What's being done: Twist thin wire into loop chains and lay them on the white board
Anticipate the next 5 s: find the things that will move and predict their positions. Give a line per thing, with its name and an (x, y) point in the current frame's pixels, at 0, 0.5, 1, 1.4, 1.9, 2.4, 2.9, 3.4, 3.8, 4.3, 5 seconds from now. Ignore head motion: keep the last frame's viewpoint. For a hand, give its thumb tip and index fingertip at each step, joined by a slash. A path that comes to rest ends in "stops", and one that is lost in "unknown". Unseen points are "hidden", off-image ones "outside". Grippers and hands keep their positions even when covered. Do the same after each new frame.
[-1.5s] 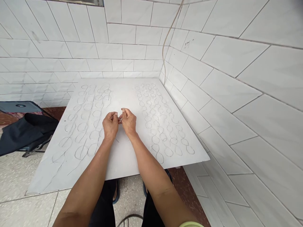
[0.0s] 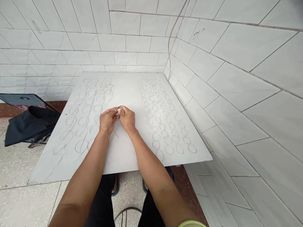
left hand: (118, 111)/(118, 109) (117, 111)/(117, 108) (117, 110)/(117, 108) (116, 107)/(116, 111) (116, 109)/(116, 110) (118, 113)/(114, 116) (119, 115)/(115, 118) (109, 104)/(114, 107) (112, 105)/(112, 105) (114, 106)/(114, 109) (116, 107)/(116, 111)
right hand: (122, 109)/(117, 110) (122, 109)/(116, 110) (120, 110)/(117, 112) (118, 109)/(116, 112) (122, 105)/(117, 107) (122, 104)/(119, 111) (125, 102)/(124, 111) (128, 101)/(125, 106) (123, 104)/(120, 106) (121, 109)/(120, 109) (123, 110)/(122, 108)

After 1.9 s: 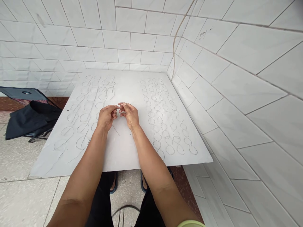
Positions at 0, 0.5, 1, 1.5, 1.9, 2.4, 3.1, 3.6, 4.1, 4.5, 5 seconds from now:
left hand: (118, 107)/(118, 109) (120, 111)/(116, 114) (121, 113)/(117, 116) (111, 101)/(116, 105) (114, 103)/(114, 103) (116, 104)/(116, 107) (119, 105)/(118, 109) (120, 106)/(119, 110) (120, 108)/(118, 111) (120, 108)/(118, 112) (121, 112)/(118, 115)
right hand: (124, 103)/(119, 105) (124, 102)/(121, 109) (128, 101)/(126, 110) (130, 100)/(127, 105) (126, 102)/(122, 105) (123, 108)/(121, 107) (125, 108)/(124, 106) (125, 110)/(123, 106) (125, 111)/(123, 107) (124, 111)/(121, 108) (124, 114)/(119, 113)

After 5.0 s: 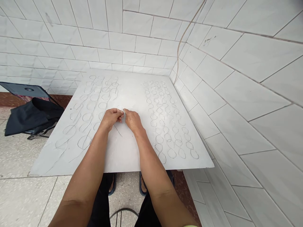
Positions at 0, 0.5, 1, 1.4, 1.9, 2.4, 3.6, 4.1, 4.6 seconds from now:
left hand: (125, 112)/(122, 115) (120, 107)/(119, 110) (123, 110)/(122, 113) (125, 109)/(123, 111) (126, 111)/(123, 113) (125, 112)/(122, 113) (117, 104)/(116, 105) (118, 105)/(117, 107) (122, 106)/(121, 108)
right hand: (127, 115)/(122, 114) (124, 110)/(123, 110) (126, 112)/(122, 114) (127, 112)/(122, 109) (127, 112)/(122, 112) (127, 112)/(122, 112) (122, 109)/(122, 111) (124, 109)/(124, 106) (125, 109)/(123, 106)

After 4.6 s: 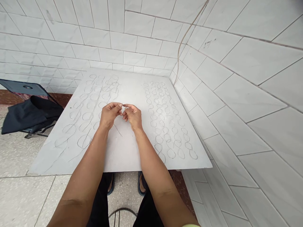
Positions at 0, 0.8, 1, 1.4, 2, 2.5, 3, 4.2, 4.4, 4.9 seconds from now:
thin twisted wire loop: (123, 108) (124, 110) (127, 109) (125, 110) (134, 94) (136, 85) (135, 84) (143, 81) stops
left hand: (123, 105)/(121, 107) (120, 103)/(121, 106) (116, 100)/(121, 106) (114, 101)/(118, 105) (127, 108)/(128, 111) (137, 115)/(138, 116) (138, 117)/(140, 118) (138, 118)/(139, 120) stops
right hand: (126, 109)/(123, 106) (127, 109)/(125, 109) (129, 108)/(128, 108) (127, 109)/(126, 111) (136, 94)/(136, 93) (138, 82)/(139, 83) (130, 88)/(133, 85) (153, 86)/(151, 86) (152, 89)/(150, 88) (154, 90)/(150, 86)

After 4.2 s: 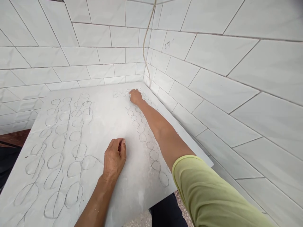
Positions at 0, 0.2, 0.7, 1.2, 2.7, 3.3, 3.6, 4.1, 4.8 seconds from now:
right hand: (130, 97)/(128, 96) (131, 100)/(128, 99) (132, 101)/(127, 98) (132, 100)/(129, 97) (144, 96)/(142, 95) (136, 98)/(134, 97) (127, 105)/(125, 100) (123, 109)/(121, 105) (129, 103)/(128, 103)

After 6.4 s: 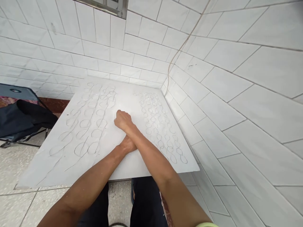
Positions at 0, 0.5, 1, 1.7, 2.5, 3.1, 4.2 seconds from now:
thin wire loop with tail: (116, 118) (136, 105) (129, 113) (128, 115) (126, 115) (124, 116) (124, 118)
left hand: (145, 139)/(137, 142) (133, 125)/(133, 125) (124, 115)/(126, 117) (125, 115)/(125, 118) (124, 117)/(125, 116) stops
right hand: (116, 121)/(114, 119) (132, 108)/(135, 107) (129, 116)/(131, 116) (131, 116)/(130, 116) (129, 117)/(128, 115) (127, 117)/(123, 115) (127, 119)/(123, 117)

